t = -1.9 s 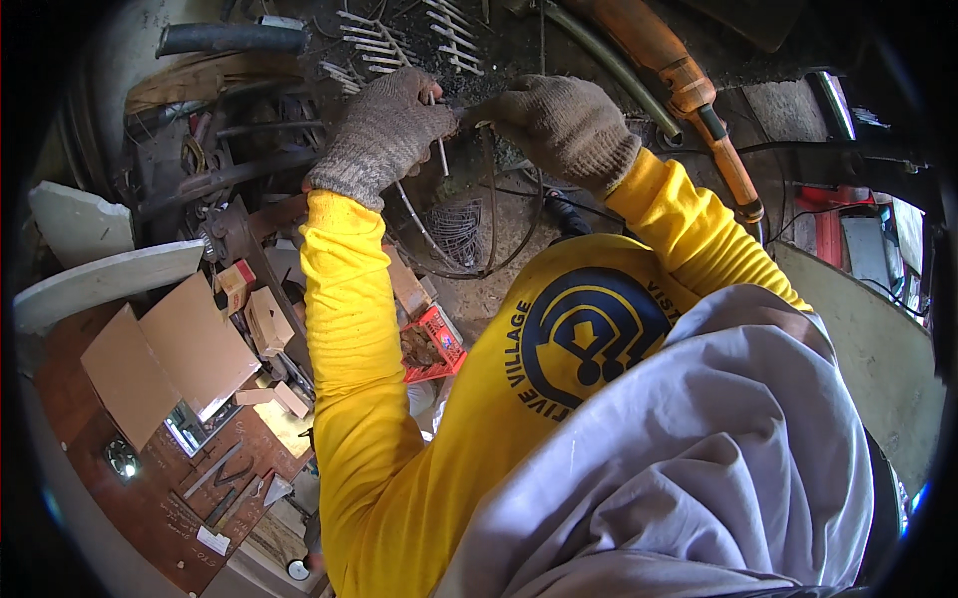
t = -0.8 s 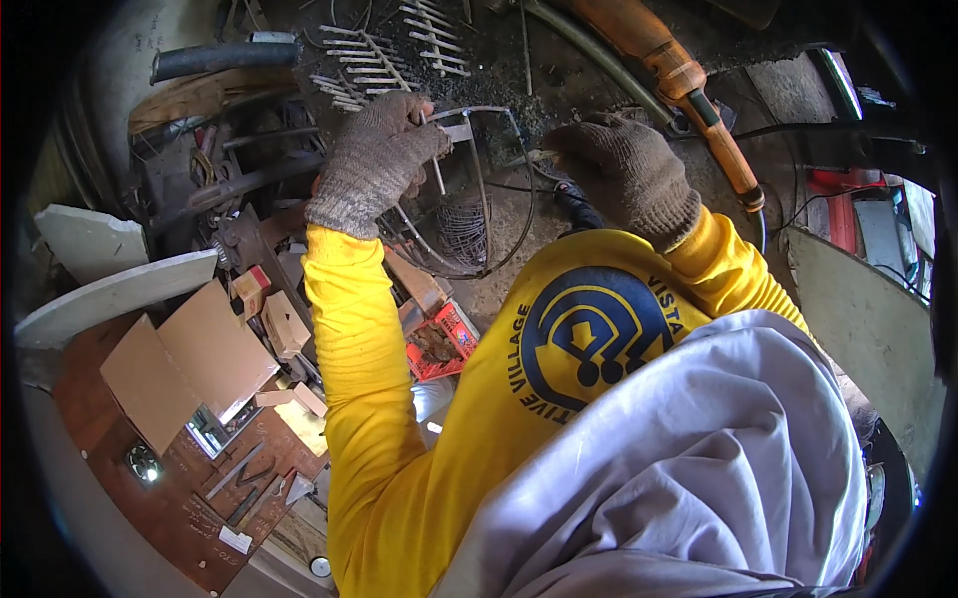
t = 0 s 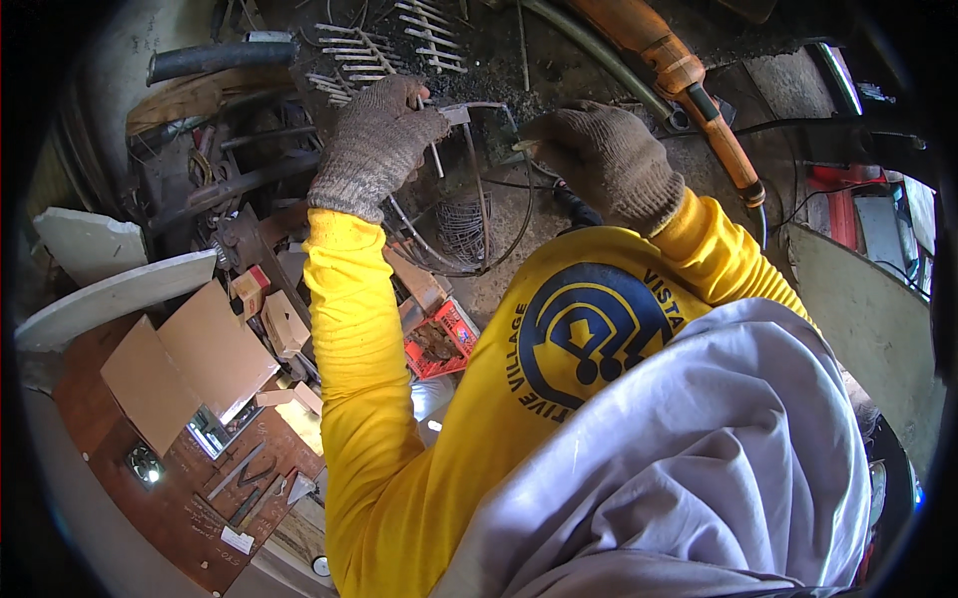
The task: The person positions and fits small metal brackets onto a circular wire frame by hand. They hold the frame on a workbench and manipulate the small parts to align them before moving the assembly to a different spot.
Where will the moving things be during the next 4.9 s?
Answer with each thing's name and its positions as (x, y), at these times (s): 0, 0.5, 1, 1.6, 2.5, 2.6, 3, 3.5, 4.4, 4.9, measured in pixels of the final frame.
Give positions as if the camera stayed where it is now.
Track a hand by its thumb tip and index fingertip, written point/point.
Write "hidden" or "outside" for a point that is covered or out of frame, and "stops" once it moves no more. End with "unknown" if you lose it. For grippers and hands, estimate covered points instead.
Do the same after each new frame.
small flat metal bracket: (455, 115) (455, 113) (452, 113) (453, 117) (459, 137) (460, 137) (461, 136) (456, 138) (462, 154) (458, 158)
short thin pale rod: (433, 141) (433, 139) (433, 139) (430, 141) (436, 162) (437, 162) (437, 161) (439, 162) (438, 178) (439, 178)
small pointed marking tool: (525, 145) (505, 141) (474, 120) (501, 113) (514, 151) (515, 150) (498, 147) (478, 142) (512, 166) (480, 163)
left hand: (439, 120)/(423, 98) (447, 119)/(422, 105) (439, 119)/(423, 98) (435, 121)/(424, 103) (438, 143)/(424, 115) (441, 142)/(423, 115) (440, 142)/(425, 115) (450, 141)/(426, 120) (443, 164)/(425, 134) (443, 162)/(428, 132)
right hand: (542, 149)/(529, 133) (522, 144)/(505, 127) (492, 124)/(470, 109) (528, 128)/(510, 103) (532, 161)/(520, 143) (532, 159)/(520, 142) (518, 155)/(500, 136) (501, 150)/(473, 133) (534, 173)/(516, 157) (498, 176)/(478, 155)

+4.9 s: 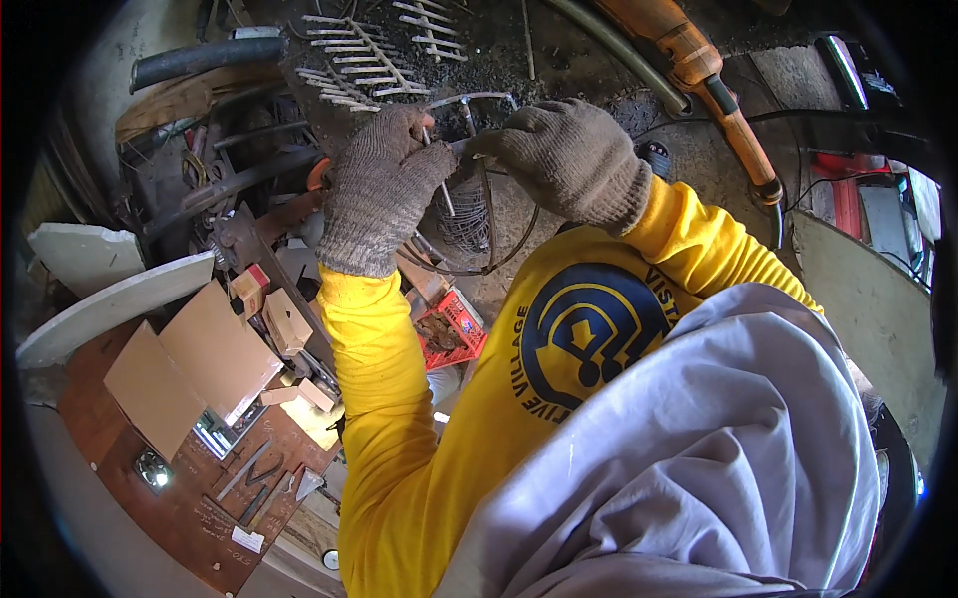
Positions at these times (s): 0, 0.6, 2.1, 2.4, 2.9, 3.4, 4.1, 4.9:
small flat metal bracket: (458, 151) (467, 169) (476, 188) (472, 189) (473, 187) (476, 186) (478, 187) (475, 204)
short thin pale rod: (439, 173) (442, 196) (450, 213) (449, 213) (449, 212) (452, 212) (452, 210) (450, 226)
small pointed marking tool: (482, 157) hidden (499, 177) (487, 178) (497, 179) (498, 185) (505, 182) (510, 193)
left hand: (442, 157)/(426, 124) (448, 178)/(431, 142) (460, 201)/(438, 165) (457, 198)/(438, 162) (455, 195)/(438, 160) (459, 198)/(440, 165) (458, 195)/(441, 161) (459, 214)/(443, 179)
right hand: (502, 170)/(480, 148) (551, 171)/(531, 154) (539, 208)/(507, 188) (528, 209)/(489, 188) (529, 216)/(491, 193) (535, 211)/(500, 191) (537, 210)/(515, 187) (554, 215)/(535, 193)

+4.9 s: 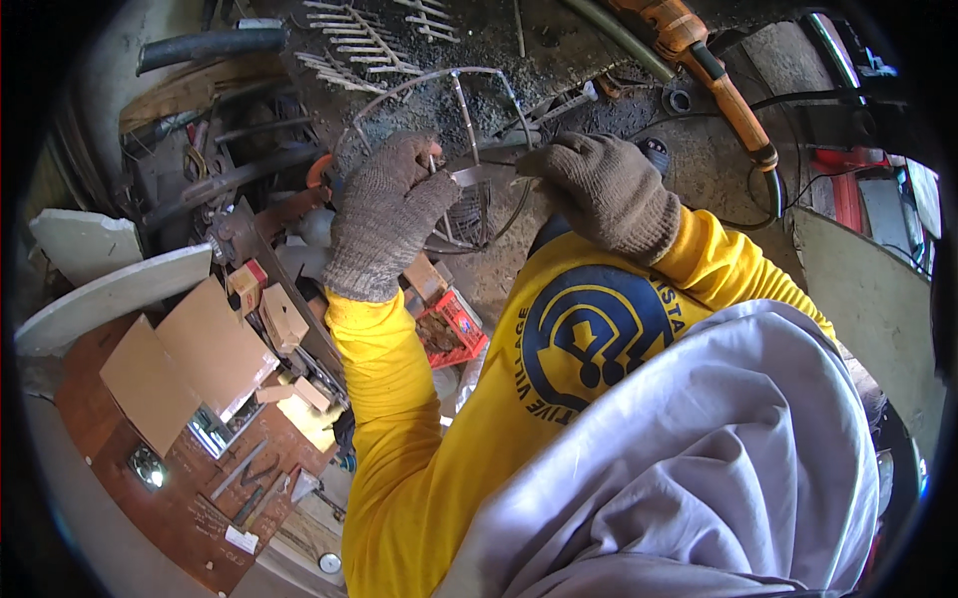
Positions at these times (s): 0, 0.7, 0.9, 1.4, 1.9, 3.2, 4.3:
small flat metal bracket: (467, 176) (472, 167) (473, 164) (477, 184) (477, 183) (482, 202) (486, 217)
short thin pale rod: (442, 199) (447, 188) (447, 185) (449, 204) (450, 203) (454, 220) (459, 234)
small pointed marking tool: (503, 164) (487, 178) (492, 173) (514, 191) (496, 196) (498, 214) (513, 225)
left hand: (451, 185)/(435, 152) (459, 171)/(440, 135) (458, 169)/(441, 136) (461, 192)/(447, 154) (462, 189)/(449, 156) (468, 209)/(454, 170) (476, 222)/(462, 188)
right hand: (548, 186)/(527, 164) (514, 193)/(490, 169) (526, 191)/(505, 165) (538, 204)/(527, 185) (528, 206)/(497, 184) (526, 232)/(506, 213) (537, 241)/(519, 223)

